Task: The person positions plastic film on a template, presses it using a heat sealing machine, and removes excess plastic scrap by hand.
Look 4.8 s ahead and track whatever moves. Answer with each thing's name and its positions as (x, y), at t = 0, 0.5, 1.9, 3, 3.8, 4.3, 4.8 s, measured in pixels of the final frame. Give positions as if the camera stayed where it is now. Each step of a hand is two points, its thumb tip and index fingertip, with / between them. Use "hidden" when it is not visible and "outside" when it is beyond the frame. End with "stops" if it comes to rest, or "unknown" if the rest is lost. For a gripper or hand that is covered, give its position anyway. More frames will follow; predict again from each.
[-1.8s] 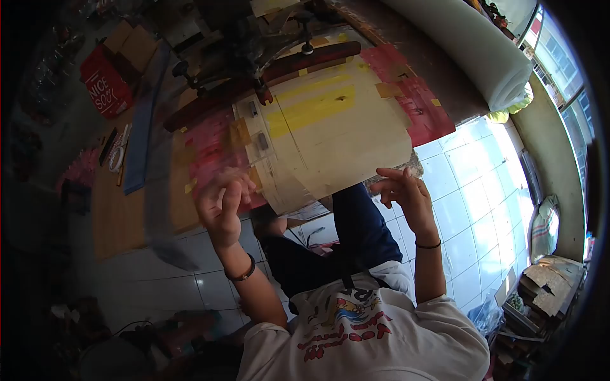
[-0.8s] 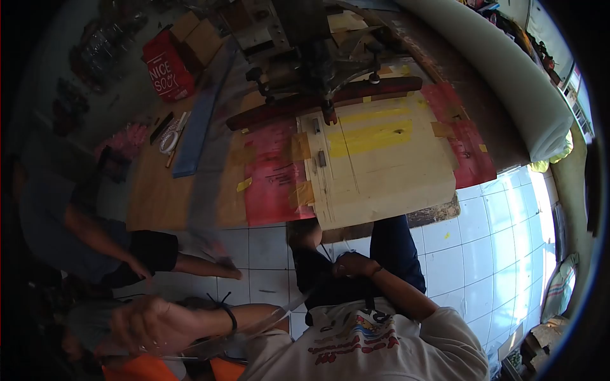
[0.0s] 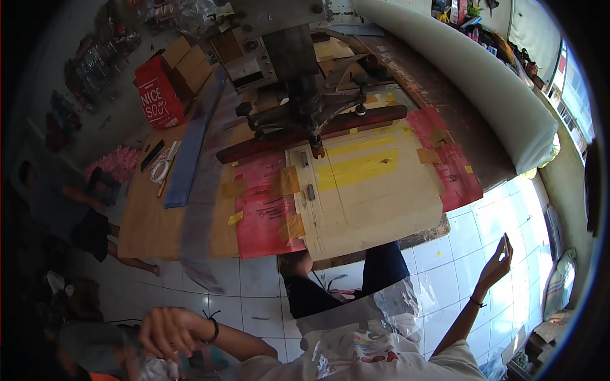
clear plastic film sheet: (357, 329) (377, 230) (351, 218) (340, 206) stops
left hand: (149, 354)/(167, 356) (322, 292)/(319, 275) (353, 228)/(341, 204) (332, 192)/(316, 169) stops
right hand: (502, 242)/(504, 235) (418, 197)/(417, 182) (359, 186)/(358, 166) (327, 171)/(320, 154) (326, 162)/(318, 147) (327, 164)/(320, 152) (346, 189)/(340, 175)

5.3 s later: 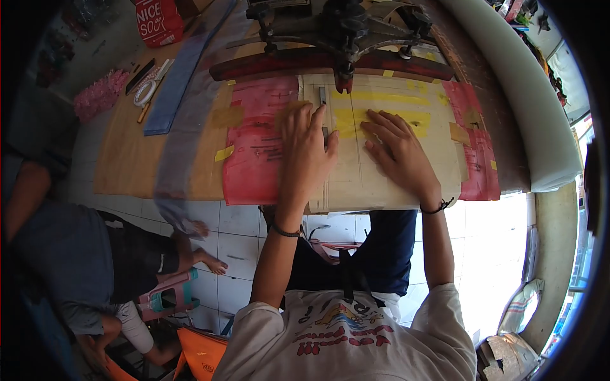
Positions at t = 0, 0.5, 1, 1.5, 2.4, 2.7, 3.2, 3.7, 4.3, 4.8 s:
clear plastic film sheet: (353, 160) (352, 159) (355, 158) (355, 158) (353, 165) (352, 174) (354, 175) stops
left hand: (332, 133)/(323, 106) (343, 137)/(335, 118) (342, 136)/(335, 115) (341, 136)/(333, 117) (328, 141)/(325, 118) (327, 168)/(323, 145) (332, 176)/(328, 155) stops
right hand: (370, 144)/(368, 125) (372, 142)/(371, 124) (371, 142)/(371, 121) (371, 141)/(371, 123) (376, 149)/(372, 136) (380, 174)/(380, 161) (382, 172)/(380, 162) (384, 173)/(382, 165) stops

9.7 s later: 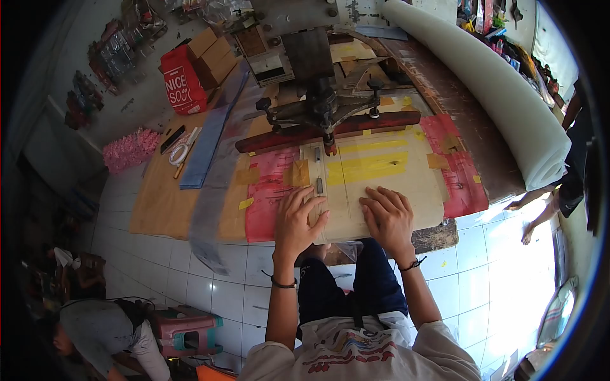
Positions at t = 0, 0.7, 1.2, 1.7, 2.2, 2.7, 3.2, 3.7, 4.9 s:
left hand: (326, 214)/(322, 200) (343, 192)/(334, 169) (342, 192)/(336, 177) (338, 193)/(335, 174) (335, 193)/(335, 170) (334, 190)/(328, 170) (333, 189)/(324, 170) (336, 201)/(330, 183) (340, 201)/(331, 177)
right hand: (368, 208)/(366, 202) (338, 169)/(336, 152) (350, 188)/(347, 177) (351, 166)/(349, 155) (347, 187)/(346, 171) (352, 194)/(358, 172) (352, 221)/(353, 193) (348, 170)/(345, 152) (341, 178)/(337, 160)

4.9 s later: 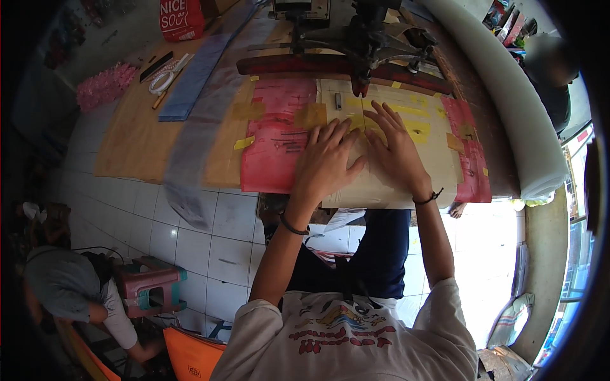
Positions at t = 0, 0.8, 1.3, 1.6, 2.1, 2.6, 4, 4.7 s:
left hand: (361, 158)/(354, 129) (362, 158)/(357, 129) (362, 159)/(358, 129) (361, 159)/(357, 130) (360, 159)/(356, 129) (359, 158)/(356, 130) (359, 161)/(355, 138) (345, 191)/(343, 166)
right hand: (369, 133)/(367, 112) (376, 161)/(375, 144) (377, 161)/(376, 145) (376, 161)/(375, 145) (376, 162)/(375, 146) (376, 162)/(374, 145) (378, 162)/(374, 148) (391, 173)/(391, 166)

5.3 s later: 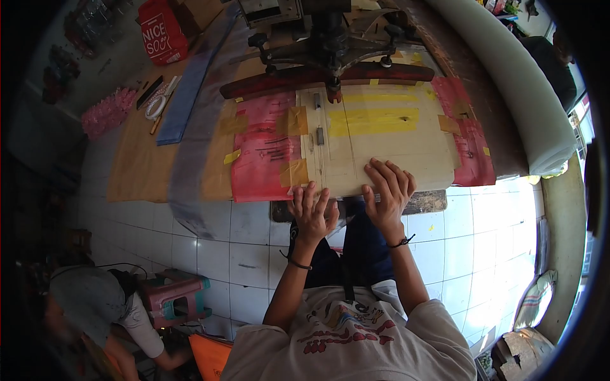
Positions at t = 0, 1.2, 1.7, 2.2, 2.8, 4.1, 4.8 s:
right hand: (364, 184)/(368, 167) (361, 164)/(361, 144) (362, 163)/(360, 142) (363, 163)/(361, 143) (390, 165)/(385, 154) (380, 189)/(385, 177) (379, 189)/(384, 178)

